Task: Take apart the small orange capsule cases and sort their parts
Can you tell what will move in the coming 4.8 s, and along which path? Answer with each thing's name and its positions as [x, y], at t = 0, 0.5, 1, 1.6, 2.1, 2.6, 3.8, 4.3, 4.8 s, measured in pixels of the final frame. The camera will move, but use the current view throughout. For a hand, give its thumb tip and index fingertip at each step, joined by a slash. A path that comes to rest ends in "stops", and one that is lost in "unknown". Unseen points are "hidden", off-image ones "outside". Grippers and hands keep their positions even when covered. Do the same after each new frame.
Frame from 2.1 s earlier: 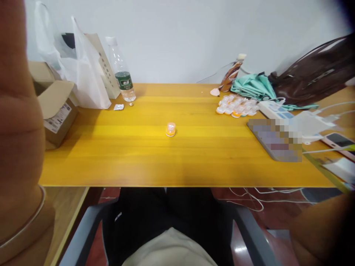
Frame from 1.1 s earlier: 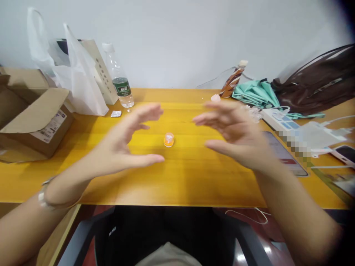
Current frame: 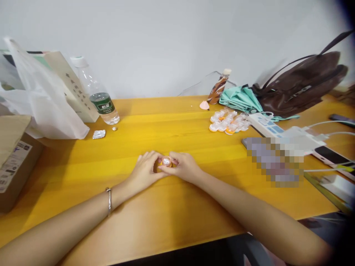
white round capsule base: [166, 165] [169, 161] [171, 164] [171, 168] [172, 169] stops
clear plastic dome cap: [166, 160] [170, 161] [171, 164] [173, 169] [174, 171] [174, 171] [175, 178] [199, 140] [196, 119]
orange plastic disc: [166, 165] [168, 165] [171, 165] [171, 168] stops
left hand: [167, 170]/[164, 162] [169, 172]/[167, 169] [170, 175]/[168, 170] [170, 176]/[166, 169] [171, 176]/[165, 169] [171, 176]/[166, 169] [170, 175]/[165, 169] [173, 175]/[169, 167] [173, 176]/[169, 168]
right hand: [162, 166]/[176, 165] [162, 165]/[175, 164] [168, 174]/[171, 156] [168, 172]/[172, 151] [170, 175]/[171, 156] [170, 175]/[171, 159] [167, 173]/[168, 160] [191, 135]/[195, 128] [191, 119]/[194, 114]

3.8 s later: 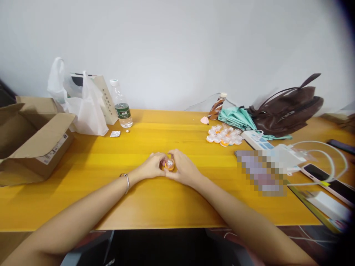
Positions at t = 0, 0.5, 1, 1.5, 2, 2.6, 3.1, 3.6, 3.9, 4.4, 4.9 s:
white round capsule base: [170, 167] [170, 168] [169, 168] [170, 167] [171, 167] [172, 169] [173, 174] stops
clear plastic dome cap: [170, 163] [191, 141] [193, 128] [190, 127] stops
white perforated plastic piece: hidden [170, 164] [170, 164] [170, 163] [172, 163] [178, 154] [174, 159] stops
left hand: [168, 171]/[165, 166] [170, 171]/[168, 165] [170, 172]/[167, 166] [172, 172]/[169, 165] [172, 171]/[170, 166] [172, 175]/[176, 165] [173, 164]/[178, 162] [172, 161]/[174, 157] [167, 161]/[173, 157] [172, 158]/[173, 158] [173, 158]/[176, 159]
right hand: [166, 168]/[168, 158] [189, 141]/[193, 136] [191, 130]/[194, 126] [186, 139]/[186, 135] [170, 166]/[171, 165] [175, 157]/[177, 155] [174, 163]/[174, 171] [176, 156]/[175, 156] [174, 155]/[173, 156] [176, 156]/[175, 156] [176, 155]/[176, 157]

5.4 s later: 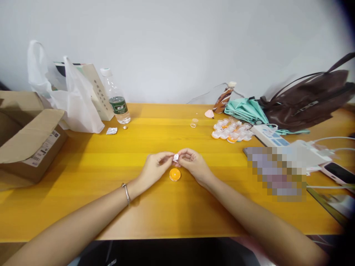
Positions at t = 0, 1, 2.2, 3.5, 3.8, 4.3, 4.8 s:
white perforated plastic piece: hidden hidden hidden [175, 156] [180, 142] stops
white perforated plastic piece: [176, 157] [167, 149] [174, 157] [169, 155] [167, 151] [173, 159] [194, 139]
left hand: [173, 159]/[178, 157] [166, 152]/[167, 155] [173, 158]/[171, 159] [172, 158]/[171, 154] [169, 156]/[168, 150] [175, 166]/[175, 158] [176, 170]/[175, 155]
right hand: [176, 159]/[179, 156] [184, 146]/[185, 146] [175, 154]/[177, 158] [175, 151]/[178, 154] [182, 144]/[182, 144] [182, 144]/[185, 148] [191, 141]/[196, 140]

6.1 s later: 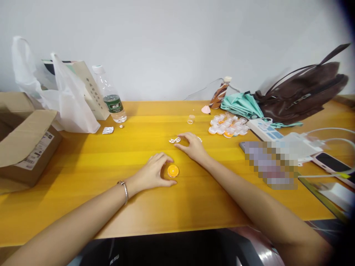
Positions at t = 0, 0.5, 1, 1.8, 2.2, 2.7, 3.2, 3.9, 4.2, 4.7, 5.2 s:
orange plastic disc: [173, 171] [173, 170] [169, 158] [155, 132] [155, 132] [159, 133] stops
white perforated plastic piece: [172, 140] [172, 140] [172, 140] [176, 142] [188, 143] stops
white perforated plastic piece: [178, 140] [179, 140] [179, 140] [180, 141] [192, 146] stops
white perforated plastic piece: [200, 139] [200, 139] [200, 139] [200, 139] [200, 139] [200, 139] [198, 139] [210, 141] [210, 141] stops
left hand: [175, 183]/[174, 165] [171, 179]/[173, 167] [170, 162]/[168, 154] [175, 144]/[175, 142] [182, 138]/[183, 133] [158, 142]/[158, 130] [183, 144]/[192, 136] [187, 149]/[197, 145] [177, 144]/[184, 139] [172, 175]/[175, 163] [173, 175]/[174, 174]
right hand: [176, 144]/[178, 137] [173, 180]/[174, 167] [173, 175]/[174, 166] [174, 176]/[171, 164] [174, 176]/[171, 164] [174, 176]/[171, 165] [200, 139]/[202, 135] [210, 137]/[213, 140] [198, 141]/[198, 144] [174, 177]/[174, 162] [173, 178]/[172, 166]

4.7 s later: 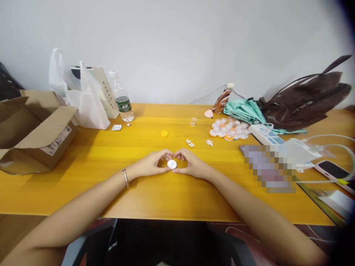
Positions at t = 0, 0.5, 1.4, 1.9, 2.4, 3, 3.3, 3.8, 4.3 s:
left hand: [171, 169]/[175, 159] [172, 168]/[174, 168] [173, 168]/[170, 168] [147, 144]/[148, 147] [167, 158]/[167, 158] [177, 166]/[174, 165] [176, 165]/[172, 164] [168, 155]/[166, 156] [143, 151]/[145, 150]

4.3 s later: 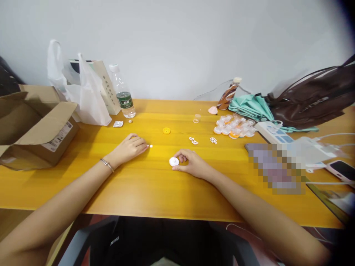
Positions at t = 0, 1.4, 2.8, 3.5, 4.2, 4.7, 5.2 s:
white round capsule base: [174, 162] [177, 161] [175, 161] [175, 162] [174, 160] [155, 129] [153, 129]
left hand: [145, 148]/[146, 148] [172, 162]/[173, 161] [153, 137]/[155, 134] [174, 148]/[176, 142] [175, 166]/[177, 158] [157, 131]/[156, 127] [143, 139]/[144, 138]
right hand: [173, 169]/[175, 160] [173, 168]/[176, 160] [176, 167]/[174, 159] [176, 169]/[177, 156] [178, 170]/[181, 156] stops

